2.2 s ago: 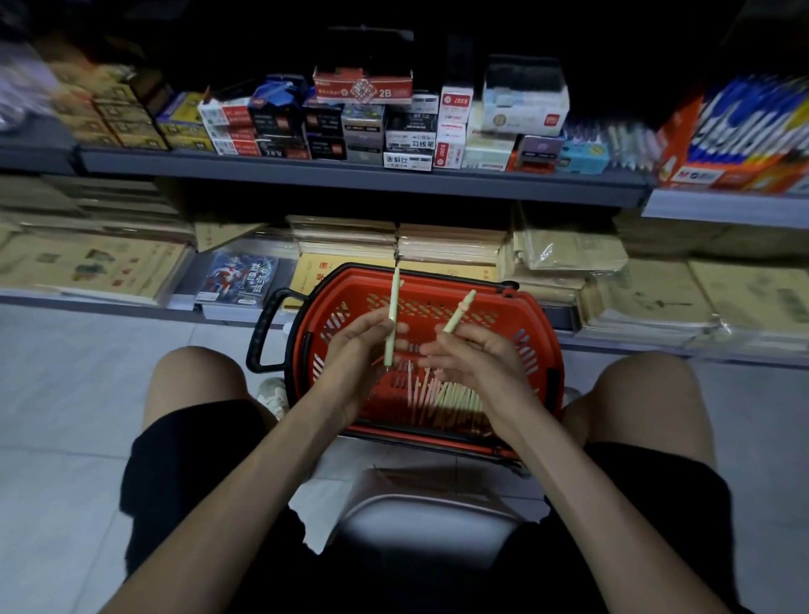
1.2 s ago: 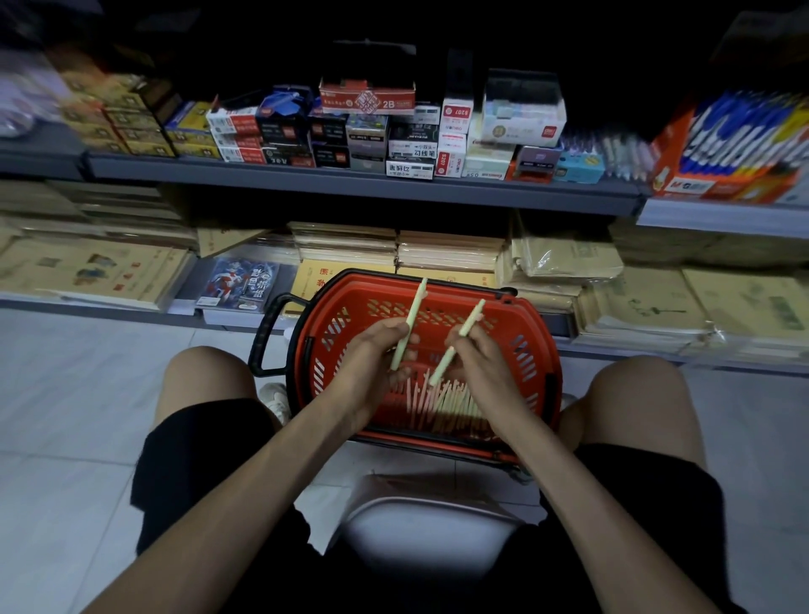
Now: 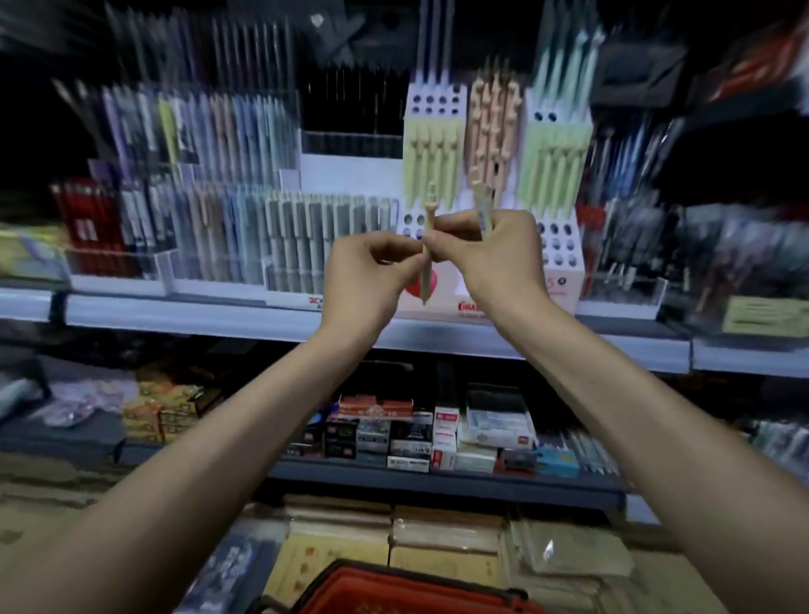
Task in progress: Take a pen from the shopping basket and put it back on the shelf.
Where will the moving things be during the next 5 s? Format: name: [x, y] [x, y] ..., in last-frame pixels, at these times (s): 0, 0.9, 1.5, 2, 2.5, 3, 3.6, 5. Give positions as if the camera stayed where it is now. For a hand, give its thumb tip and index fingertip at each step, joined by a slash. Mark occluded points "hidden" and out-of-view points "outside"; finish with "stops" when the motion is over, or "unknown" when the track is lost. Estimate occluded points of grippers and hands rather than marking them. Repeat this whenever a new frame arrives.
pale yellow pen: [427, 247] [411, 179] stops
pale yellow pen: [484, 218] [445, 144] [441, 166] [447, 172] [447, 218] [438, 212] [426, 162] [425, 184]
left hand: [422, 261]/[429, 260] [411, 175]/[407, 178] [400, 187]/[401, 199] [401, 164]/[384, 159] [433, 211]/[436, 209] [436, 201]/[439, 202] [428, 151]/[425, 153] [406, 181]/[407, 195]
right hand: [427, 237]/[432, 233] [410, 166]/[420, 167] [415, 183]/[422, 185] [443, 189]/[447, 187] [449, 189]/[448, 185] [441, 184]/[448, 176] [423, 140]/[428, 133] [442, 188]/[436, 188]

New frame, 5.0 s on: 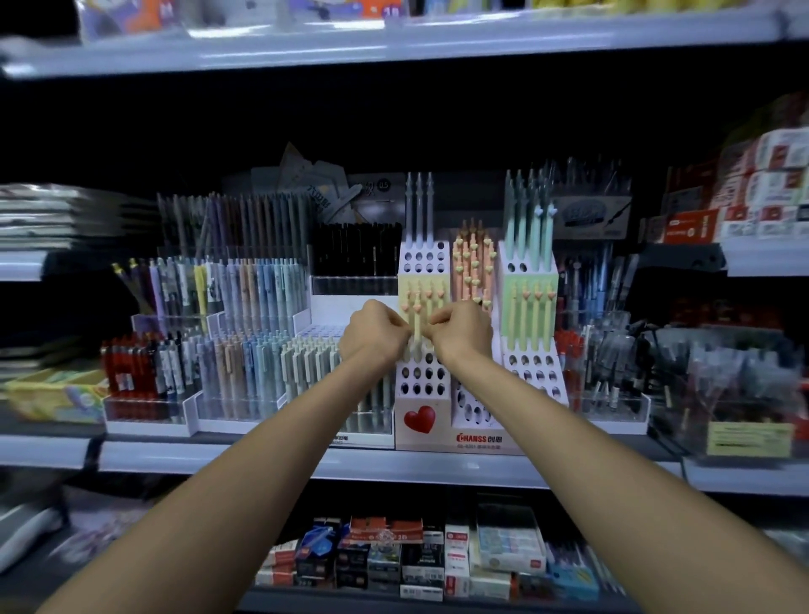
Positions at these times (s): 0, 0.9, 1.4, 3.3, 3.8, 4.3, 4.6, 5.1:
left hand: [402, 331]/[403, 342] [409, 496]/[388, 419] outside/[459, 575] unknown
right hand: [433, 331]/[428, 333] [451, 509]/[498, 409] outside/[536, 600] unknown

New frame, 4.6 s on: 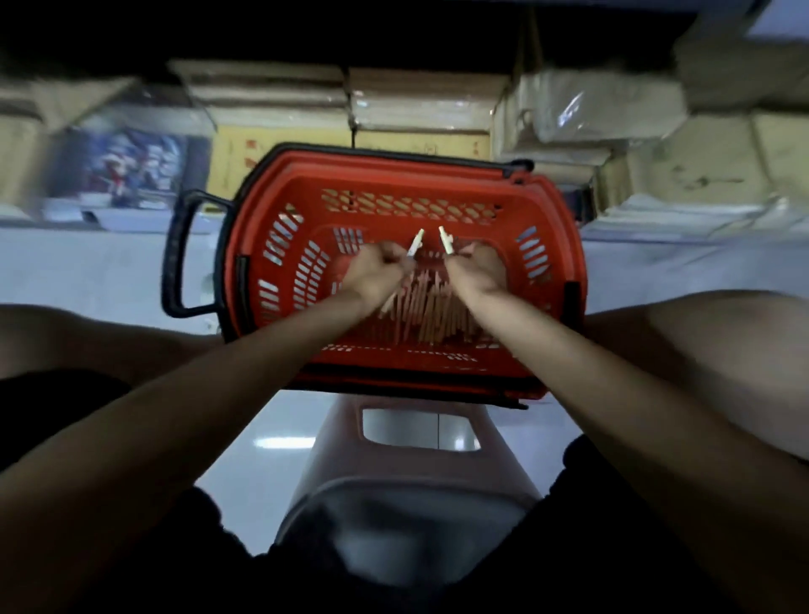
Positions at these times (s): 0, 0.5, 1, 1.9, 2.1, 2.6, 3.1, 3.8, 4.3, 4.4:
pale yellow pen: [404, 265] [339, 307] [339, 330] hidden hidden hidden hidden hidden hidden hidden
pale yellow pen: [451, 253] [494, 269] [474, 309] hidden hidden hidden hidden hidden hidden hidden
left hand: [405, 263]/[409, 271] [350, 271]/[387, 273] [353, 283]/[378, 290] [362, 48]/[390, 23] unknown
right hand: [446, 256]/[447, 260] [500, 257]/[465, 247] [474, 291]/[439, 285] outside unknown

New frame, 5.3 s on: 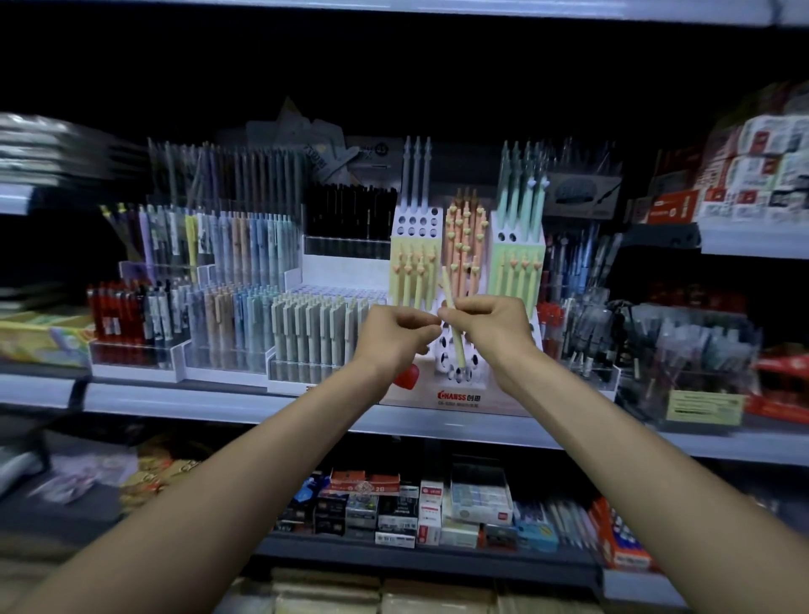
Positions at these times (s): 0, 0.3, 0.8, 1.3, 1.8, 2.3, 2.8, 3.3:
pale yellow pen: [453, 317] [443, 319] [434, 291] [429, 284] [432, 285] [432, 282] [433, 289] [433, 289]
left hand: [436, 330]/[437, 329] [440, 329]/[444, 328] [434, 288]/[431, 292] [427, 282]/[425, 288] [429, 293]/[425, 303] [420, 301]/[410, 303] [435, 340]/[417, 308] [437, 421]/[419, 345]
right hand: [439, 309]/[449, 304] [440, 315]/[451, 303] [434, 281]/[440, 271] [426, 276]/[433, 269] [436, 293]/[434, 294] [439, 296]/[436, 302] [439, 349]/[459, 306] [459, 447]/[491, 341]

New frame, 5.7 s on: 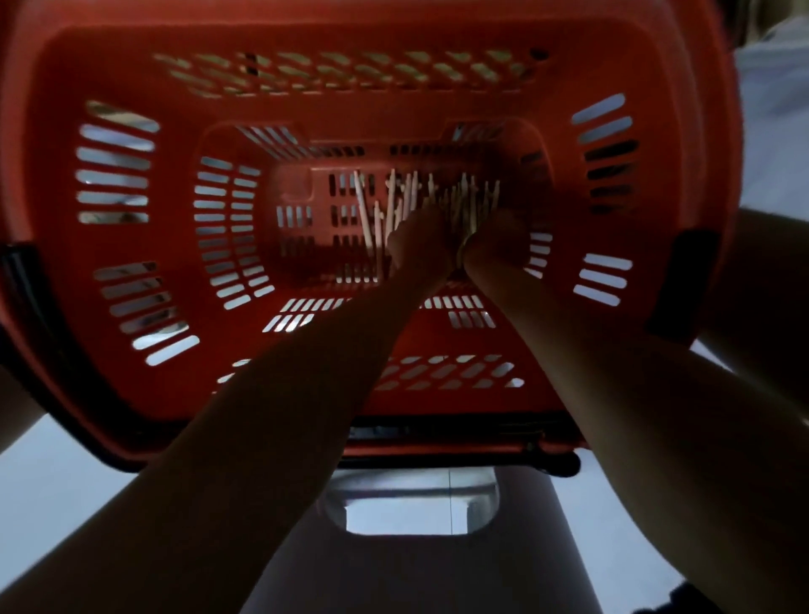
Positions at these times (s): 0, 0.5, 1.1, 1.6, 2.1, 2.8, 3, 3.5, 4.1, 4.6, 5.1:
pale yellow pen: hidden hidden [359, 219] [142, 412] [65, 509] hidden hidden hidden hidden hidden hidden
pale yellow pen: hidden hidden [454, 172] [548, 433] [577, 567] hidden hidden hidden hidden hidden hidden

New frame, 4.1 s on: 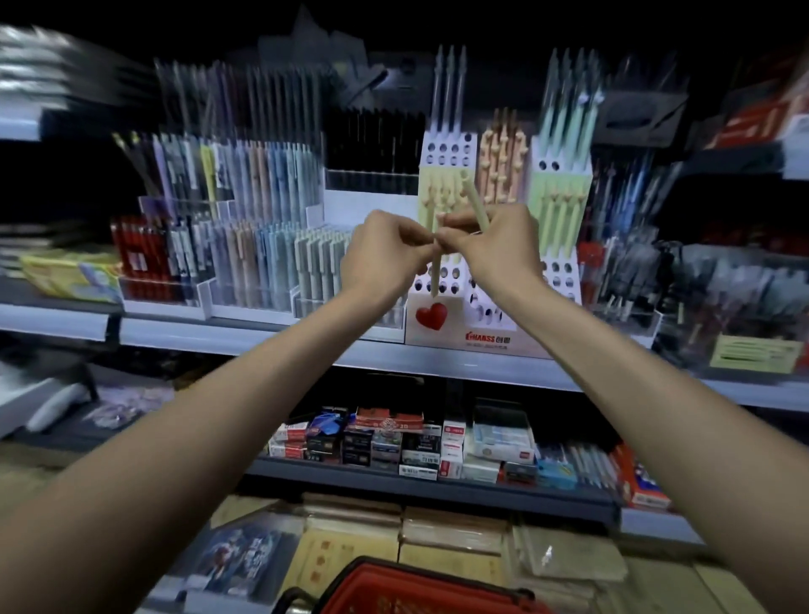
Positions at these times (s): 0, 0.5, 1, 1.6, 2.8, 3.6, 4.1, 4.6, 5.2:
pale yellow pen: [435, 247] [424, 224] stops
pale yellow pen: [478, 210] [459, 182] [454, 200] [448, 209] [449, 269] [435, 230] [435, 239] [436, 231] [438, 238]
left hand: [446, 248]/[440, 248] [425, 223]/[424, 219] [423, 235]/[420, 234] [412, 238]/[406, 236] [441, 279]/[440, 277] [435, 227]/[430, 231] [431, 239]/[427, 255] [419, 251]/[419, 267] [412, 273]/[407, 256]
right hand: [441, 230]/[443, 224] [424, 214]/[428, 207] [426, 221]/[429, 217] [425, 230]/[429, 233] [456, 255]/[452, 255] [438, 226]/[437, 222] [439, 241]/[436, 239] [453, 247]/[442, 246] [453, 294]/[489, 248]

